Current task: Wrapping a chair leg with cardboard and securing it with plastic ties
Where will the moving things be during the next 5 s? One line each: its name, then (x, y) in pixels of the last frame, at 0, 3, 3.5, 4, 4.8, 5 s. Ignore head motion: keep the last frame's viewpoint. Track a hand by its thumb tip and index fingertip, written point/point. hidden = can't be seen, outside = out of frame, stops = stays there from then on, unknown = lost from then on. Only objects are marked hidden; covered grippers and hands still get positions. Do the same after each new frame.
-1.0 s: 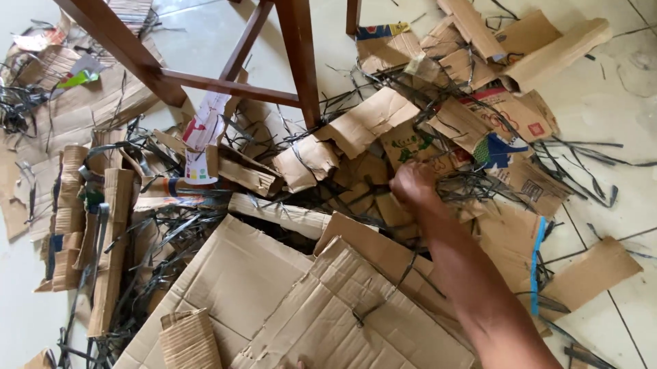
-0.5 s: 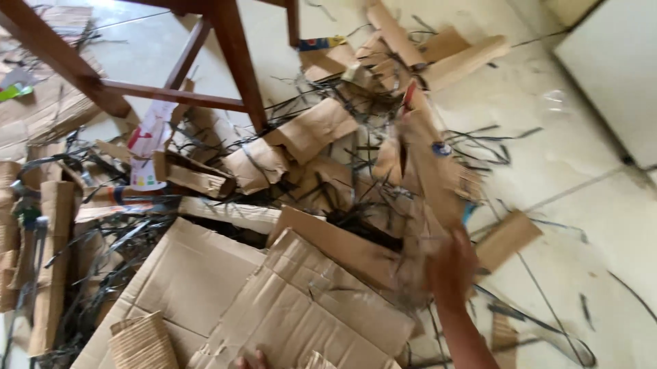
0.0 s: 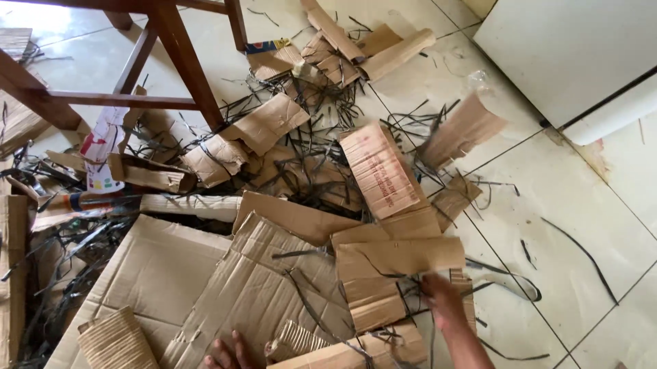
large flat cardboard sheet: (216, 295) outside outside stops
bunch of cardboard scraps: (395, 261) (354, 240) stops
left hand: (265, 341)/(237, 334) outside outside outside outside outside

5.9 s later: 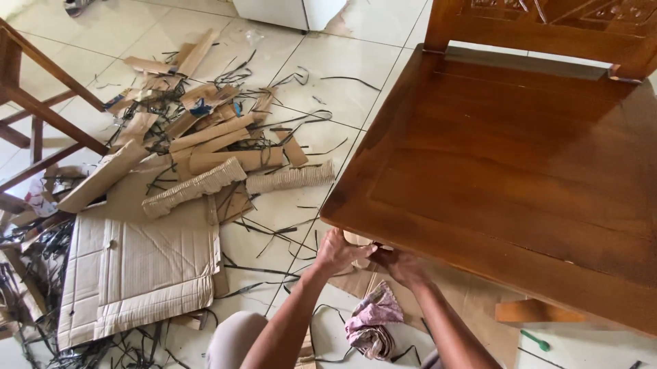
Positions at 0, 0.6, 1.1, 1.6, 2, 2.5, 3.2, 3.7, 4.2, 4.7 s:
small curved cardboard piece: (358, 246) (353, 240) (354, 222) (359, 226) (354, 224) (360, 226) (358, 229) (358, 225) stops
pink patterned cloth: (373, 323) (373, 323) (360, 296) (361, 300) outside (350, 362) stops
black plastic tie: hidden hidden hidden (331, 309) (331, 309) (331, 309) (326, 288) (396, 249) (358, 249) (366, 237)
left hand: (375, 253)/(364, 228) (376, 245)/(368, 222) (370, 233)/(369, 210) (369, 237)/(376, 213) (368, 234)/(372, 211) (380, 242)/(378, 205) (380, 246)/(381, 207) (380, 240)/(379, 198) (375, 230)/(367, 199) (372, 235)/(365, 202)
right hand: (371, 255)/(375, 244) (365, 251)/(361, 250) (365, 290)/(384, 254) (389, 321)/(379, 300) outside (387, 325)/(386, 317) (361, 300)/(367, 299) (389, 222)/(407, 224) (341, 219)/(360, 210) (345, 227)/(361, 204)

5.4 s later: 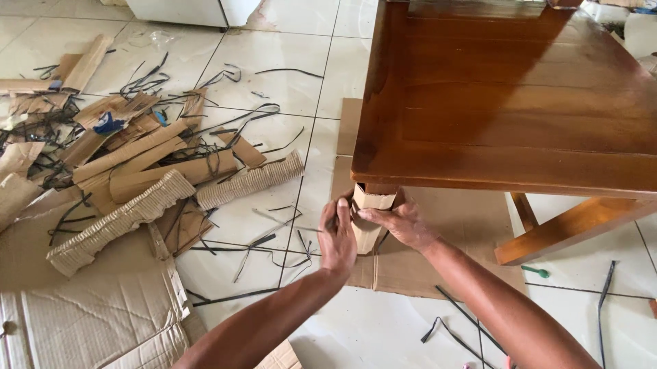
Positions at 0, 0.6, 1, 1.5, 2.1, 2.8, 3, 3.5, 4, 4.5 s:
black plastic tie: (359, 212) (358, 215) (367, 215) (371, 221) (368, 217) (367, 215) (371, 216) (371, 210) (369, 210) (366, 214)
left hand: (341, 198)/(352, 194) (369, 216)/(374, 218) (375, 213)/(380, 220) (372, 219)/(375, 229) (369, 232)/(382, 228) (359, 233)/(372, 226) (369, 233)/(371, 225) (364, 230)/(364, 220) (356, 215)/(359, 216) (351, 219)/(354, 225)
right hand: (358, 218)/(367, 190) (350, 206)/(379, 183) (389, 214)/(392, 213) (387, 242)/(386, 237) (385, 230)/(388, 231) (375, 218)/(374, 219) (379, 219)/(377, 221) (380, 216)/(376, 222) (379, 220)/(374, 221) (374, 224)/(370, 224)

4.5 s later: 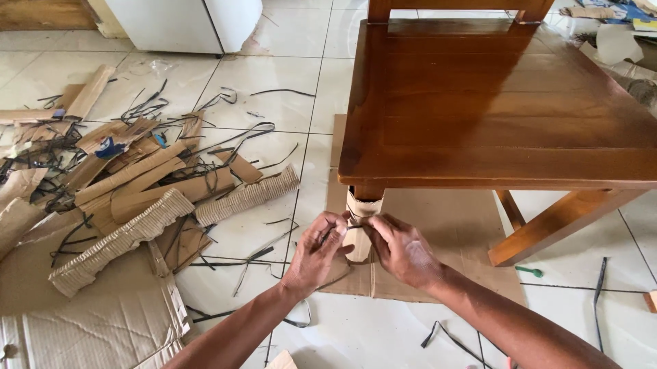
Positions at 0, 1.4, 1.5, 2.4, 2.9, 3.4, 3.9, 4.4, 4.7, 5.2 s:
black plastic tie: (358, 222) (363, 221) (363, 222) (376, 214) (374, 220) (370, 208) (372, 211) (380, 204) stops
left hand: (345, 228)/(349, 234) (360, 235)/(360, 234) (360, 232)/(356, 237) (395, 248)/(386, 251) (414, 239)/(406, 243) (369, 207)/(377, 227) (366, 225)/(371, 217) (371, 214)/(382, 183) (372, 213)/(384, 195) (365, 210)/(378, 205)
right hand: (367, 232)/(363, 233) (372, 231)/(371, 237) (375, 229)/(372, 232) (402, 192)/(402, 207) (392, 193)/(392, 214) (368, 197)/(367, 202) (381, 210)/(378, 204) (381, 215)/(380, 214) (382, 220)/(380, 215) (393, 225)/(390, 225)

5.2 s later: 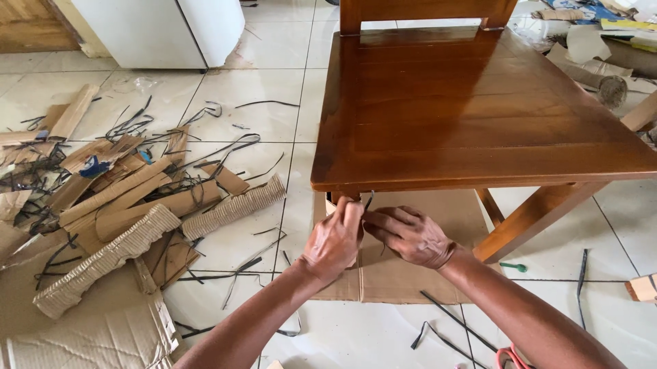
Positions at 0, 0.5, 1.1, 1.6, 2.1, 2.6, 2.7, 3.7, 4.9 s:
left hand: (348, 218)/(360, 212) (353, 230)/(356, 217) (354, 229)/(356, 217) (352, 231)/(354, 220) (354, 230)/(358, 229) (359, 229)/(357, 231) (357, 229)/(355, 231) (356, 231)/(355, 233) (358, 228)/(354, 227)
right hand: (374, 231)/(371, 231) (371, 225)/(377, 218) (370, 227)/(366, 223) (366, 226)/(364, 224) (364, 223)/(365, 230) (363, 227)/(364, 229) (368, 225)/(368, 222) (377, 210)/(374, 211) (370, 216)/(364, 221)

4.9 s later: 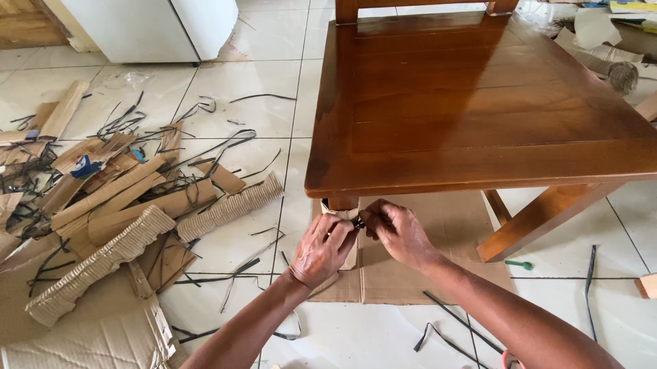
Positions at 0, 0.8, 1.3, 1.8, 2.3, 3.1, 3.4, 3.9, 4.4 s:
left hand: (356, 230)/(352, 229) (349, 231)/(347, 237) (347, 234)/(349, 233) (357, 239)/(363, 241) (348, 241)/(355, 241) (356, 222)/(331, 186) (356, 222)/(333, 183) (369, 228)/(355, 194) (365, 228)/(354, 190)
right hand: (368, 217)/(362, 222) (379, 210)/(377, 209) (396, 211)/(393, 206) (362, 204)/(356, 202) (366, 199)/(363, 204) (332, 233)/(355, 200) (339, 237)/(354, 215) (324, 240)/(334, 225) (329, 241)/(334, 223)

